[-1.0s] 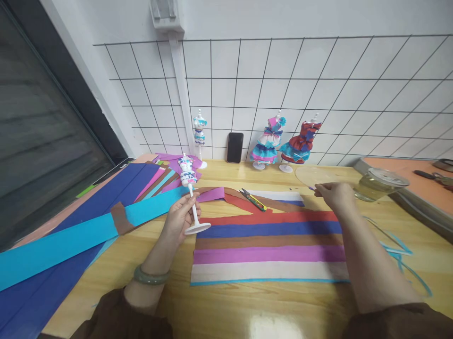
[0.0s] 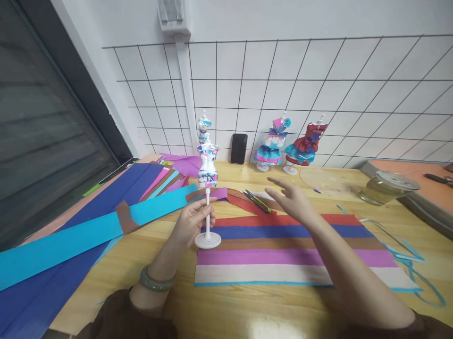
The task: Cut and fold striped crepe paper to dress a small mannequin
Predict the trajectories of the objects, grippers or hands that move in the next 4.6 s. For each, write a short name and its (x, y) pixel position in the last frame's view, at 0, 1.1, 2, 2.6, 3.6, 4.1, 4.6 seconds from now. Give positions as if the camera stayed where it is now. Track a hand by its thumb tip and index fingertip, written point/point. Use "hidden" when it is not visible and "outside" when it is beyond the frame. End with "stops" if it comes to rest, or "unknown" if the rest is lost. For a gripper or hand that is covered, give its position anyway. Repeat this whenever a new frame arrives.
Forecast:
small white mannequin with paper remnants: (208, 186) (235, 205) (216, 194) (202, 192) (202, 192) (206, 198) (196, 192)
left hand: (212, 207)/(217, 199) (235, 233)/(242, 221) (220, 215)/(225, 204) (210, 207)/(213, 203) (211, 204)/(213, 206) (212, 203)/(210, 217) (209, 201)/(208, 208)
right hand: (269, 190)/(267, 179) (249, 200)/(249, 205) (317, 188)/(319, 174) (283, 214)/(283, 210) (303, 197)/(299, 188) (272, 196)/(268, 192) (254, 210)/(249, 208)

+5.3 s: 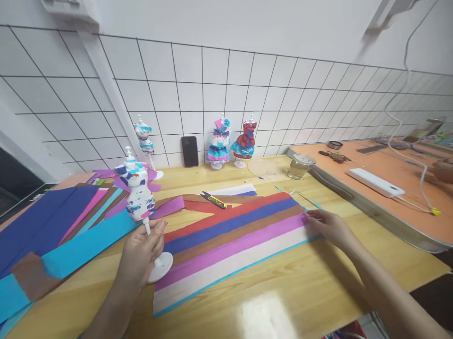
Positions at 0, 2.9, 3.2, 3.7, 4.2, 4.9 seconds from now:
small white mannequin with paper remnants: (144, 216) (165, 221) (169, 222) (168, 222) (144, 224) (109, 226)
striped crepe paper sheet: (239, 240) (249, 236) (240, 243) stops
white tape roll: hidden hidden (334, 161) (346, 114) (228, 185) (194, 192)
long brown crepe paper strip: (204, 200) (204, 200) (247, 198) (238, 195) (204, 214) (203, 234)
left hand: (167, 221)/(166, 227) (176, 226)/(179, 235) (178, 229)/(181, 237) (179, 228)/(182, 233) (167, 239)/(173, 225) (146, 227)/(147, 230)
right hand: (307, 216)/(305, 215) (330, 200)/(331, 203) (326, 172)/(336, 172) (335, 138)/(343, 134) (243, 217)/(238, 213) (208, 211)/(206, 208)

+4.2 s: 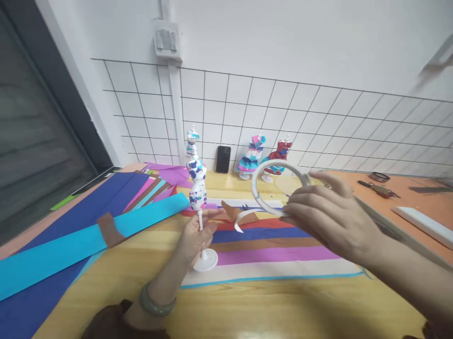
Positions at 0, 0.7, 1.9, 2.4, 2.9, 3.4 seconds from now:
small white mannequin with paper remnants: (199, 207) (176, 203) (169, 199) (165, 199) (163, 200) (166, 196)
white tape roll: (280, 187) (242, 190) hidden (385, 278) stops
long brown crepe paper strip: (237, 214) (224, 233) (224, 226) (219, 217) (236, 198) (234, 195)
left hand: (217, 222)/(217, 214) (200, 210)/(198, 213) (192, 205)/(191, 208) (188, 204)/(189, 206) (185, 201)/(186, 204) (182, 198)/(183, 196)
right hand: (287, 215)/(284, 211) (248, 209)/(247, 206) (350, 260)/(352, 260) (239, 213)/(233, 204) (277, 187)/(273, 181) (279, 186)/(276, 181)

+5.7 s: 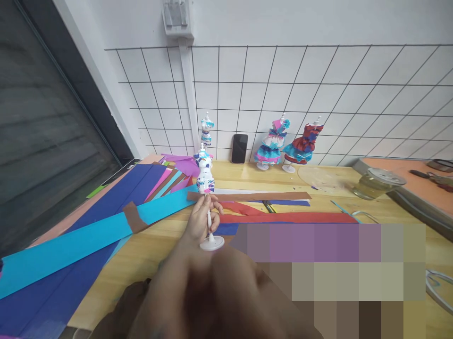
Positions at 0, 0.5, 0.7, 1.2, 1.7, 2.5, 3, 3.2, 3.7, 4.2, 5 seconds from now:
small white mannequin with paper remnants: hidden (205, 193) (209, 194) (215, 198) (225, 204) stops

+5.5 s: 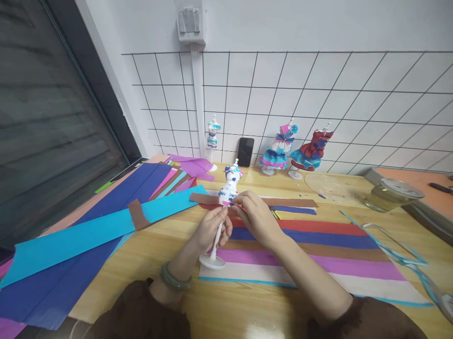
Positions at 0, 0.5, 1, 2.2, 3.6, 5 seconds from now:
small white mannequin with paper remnants: (225, 207) (218, 204) (206, 198) (215, 204) (228, 208) (230, 211)
white tape roll: hidden hidden hidden outside (446, 267) (266, 233)
left hand: (226, 207)/(231, 218) (221, 203)/(229, 210) (211, 198)/(216, 201) (221, 203)/(223, 209) (235, 212)/(235, 212) (246, 228)/(237, 220)
right hand: (235, 207)/(232, 205) (235, 208)/(234, 210) (252, 205)/(244, 195) (298, 229)/(291, 224) (417, 291)/(410, 283) unknown

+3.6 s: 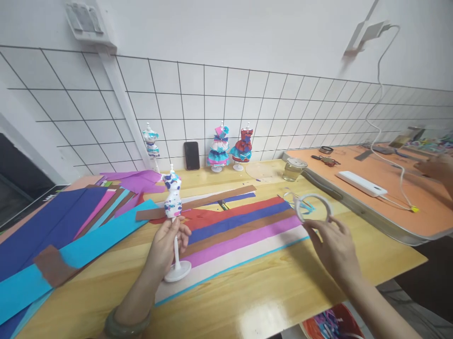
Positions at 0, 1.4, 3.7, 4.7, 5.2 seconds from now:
small white mannequin with paper remnants: (174, 218) (175, 220) (172, 219) (151, 218) (148, 218)
white tape roll: (314, 209) (203, 231) (201, 221) (181, 195) (179, 198)
left hand: (182, 219)/(184, 219) (192, 232)/(185, 226) (191, 225)/(181, 223) (177, 220)/(165, 219) (170, 221)/(164, 219)

